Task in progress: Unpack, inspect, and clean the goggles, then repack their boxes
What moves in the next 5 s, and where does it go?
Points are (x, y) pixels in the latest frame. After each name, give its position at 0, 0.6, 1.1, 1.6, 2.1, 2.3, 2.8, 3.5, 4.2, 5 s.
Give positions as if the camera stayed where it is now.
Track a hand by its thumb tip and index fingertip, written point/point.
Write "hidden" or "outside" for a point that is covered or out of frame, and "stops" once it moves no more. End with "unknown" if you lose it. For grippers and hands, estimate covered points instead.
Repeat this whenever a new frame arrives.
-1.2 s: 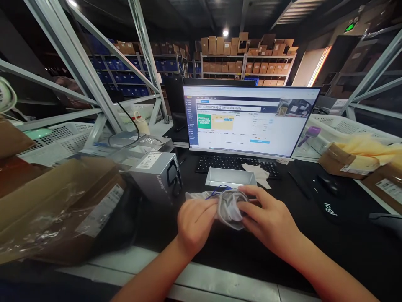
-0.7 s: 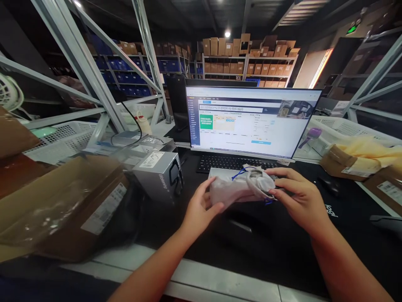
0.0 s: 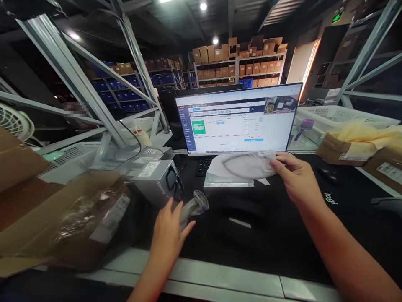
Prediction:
black-framed clear goggles: (246, 165) (221, 189) (294, 150) (257, 168) (224, 180) (209, 190) (215, 192) (223, 213) (217, 198) (207, 198)
gray drawstring pouch: (191, 209) (181, 213) stops
white translucent protective sleeve: (242, 166) (212, 193) (231, 183) (233, 194) stops
left hand: (189, 218)/(182, 204) (185, 196)/(186, 195) (212, 193)/(221, 193) (228, 207)/(227, 199) (220, 212)/(216, 179) (213, 206)/(214, 183) (207, 196)/(220, 191) (211, 199)/(228, 215) (208, 190)/(221, 203) (203, 187)/(215, 201)
right hand: (270, 162)/(269, 162) (244, 183)/(246, 189) (326, 149)/(323, 151) (282, 163)/(278, 164) (249, 177)/(243, 181) (230, 191)/(225, 196) (245, 204)/(235, 201) (246, 191)/(240, 189) (245, 183)/(249, 177) (239, 212)/(231, 212)

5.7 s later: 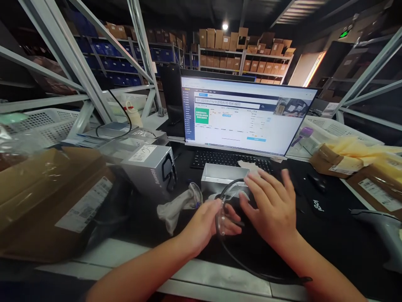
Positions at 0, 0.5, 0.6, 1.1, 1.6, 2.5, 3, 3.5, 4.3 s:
black-framed clear goggles: (224, 216) (225, 222) (224, 224) (224, 226) (224, 222) (179, 168) (185, 173) (199, 176) (245, 172)
clear spare lens: hidden hidden (223, 227) (223, 227) (236, 220) (246, 210) (235, 221) stops
white cleaning cloth: (249, 167) (249, 167) (249, 167) (249, 167) (249, 167) (249, 167) (249, 167) (255, 171) (291, 173)
left hand: (223, 197)/(233, 213) (227, 201)/(236, 218) (227, 200)/(235, 218) (230, 202)/(234, 221) (229, 199)/(233, 218) (167, 165)/(182, 170) (174, 169)/(190, 173) (189, 170)/(198, 177) (237, 185)/(240, 174)
right hand: (244, 191)/(244, 182) (244, 190)/(238, 181) (243, 191)/(238, 181) (244, 195)/(236, 181) (256, 194)/(245, 180) (266, 201)/(266, 209) (250, 220)/(256, 225) (261, 170)/(261, 172) (297, 154)/(293, 159)

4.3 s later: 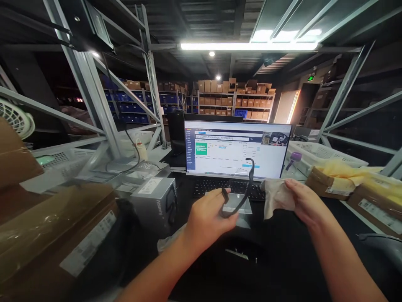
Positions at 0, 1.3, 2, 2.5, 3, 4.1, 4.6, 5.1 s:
black-framed clear goggles: (239, 197) (237, 204) (233, 204) (236, 207) (238, 207) (229, 224) (228, 226) (235, 231)
white cleaning cloth: (276, 196) (236, 211) (234, 212) (233, 212) (249, 203) (241, 228) (240, 235) (244, 230)
left hand: (233, 210)/(235, 199) (234, 225)/(228, 213) (232, 219)/(227, 215) (225, 216)/(226, 217) (221, 215)/(226, 212) (233, 233)/(226, 234) (232, 228)/(231, 233) (233, 230)/(228, 232)
right hand: (282, 179)/(281, 183) (234, 216)/(251, 226) (229, 216)/(248, 221) (232, 217)/(247, 227) (259, 193)/(266, 198) (241, 233)/(246, 226) (250, 240)/(252, 241) (251, 241)/(268, 230)

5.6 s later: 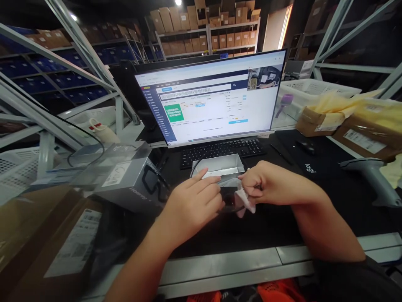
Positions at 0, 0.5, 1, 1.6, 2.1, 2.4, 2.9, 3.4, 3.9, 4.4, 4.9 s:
black-framed clear goggles: (227, 200) (226, 203) (229, 205) (224, 200) (220, 205) (224, 206) (226, 206) (227, 206) (228, 206) (225, 199) (226, 201)
white cleaning cloth: (244, 200) (245, 202) (249, 205) (261, 159) (232, 218) (242, 213) (241, 215) (244, 213) (242, 214) (232, 210) (255, 194)
left hand: (223, 202)/(218, 203) (223, 207)/(216, 208) (226, 213)/(219, 210) (215, 210)/(210, 203) (221, 214)/(215, 212) (226, 212)/(215, 211) (228, 214)/(215, 212) (229, 215)/(216, 212) (229, 214)/(219, 213) (229, 211)/(223, 210) (223, 212)/(216, 205)
right hand: (247, 206)/(265, 195) (247, 210)/(268, 191) (256, 210)/(277, 187) (262, 150)/(259, 143) (231, 217)/(236, 203) (243, 211)/(257, 199) (245, 217)/(261, 201) (249, 212)/(264, 200) (242, 216)/(263, 207) (236, 212)/(252, 210) (257, 191)/(282, 177)

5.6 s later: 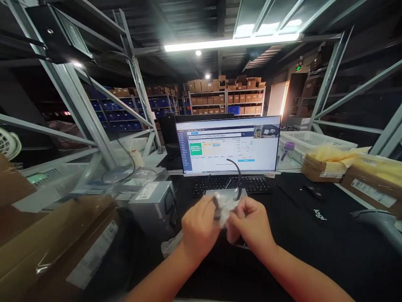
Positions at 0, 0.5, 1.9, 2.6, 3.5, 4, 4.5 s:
black-framed clear goggles: (227, 201) (231, 206) (236, 211) (231, 208) (233, 219) (232, 229) (231, 229)
white cleaning cloth: (228, 210) (230, 225) (249, 216) (240, 212) (244, 235) (247, 252) (241, 248)
left hand: (218, 207)/(218, 205) (218, 216)/(222, 218) (229, 219)/(228, 221) (224, 215)/(228, 218) (224, 220)/(223, 219) (232, 238)/(232, 236) (229, 233)/(224, 237)
right hand: (226, 216)/(242, 219) (230, 213)/(250, 216) (250, 206)/(267, 204) (241, 201)/(259, 205) unknown

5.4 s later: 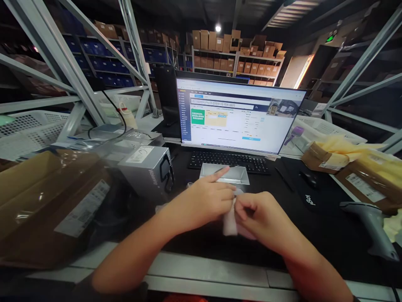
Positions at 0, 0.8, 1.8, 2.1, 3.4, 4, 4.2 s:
black-framed clear goggles: (230, 204) (227, 163) (235, 177) (243, 179) (239, 175) (241, 180) (236, 174)
white cleaning cloth: (232, 220) (242, 180) (232, 194) (252, 202) (237, 195) (251, 192) (232, 196)
left hand: (227, 207)/(226, 212) (218, 166)/(211, 153) (230, 197)/(229, 166) (231, 198)/(239, 170) (232, 197)/(239, 168) (230, 197)/(240, 170) (231, 199)/(236, 169)
right hand: (243, 216)/(255, 221) (252, 187)/(262, 196) (229, 195)/(251, 211) (252, 184)/(272, 195) (238, 192)/(262, 202) (251, 184)/(272, 193) (232, 200)/(255, 206)

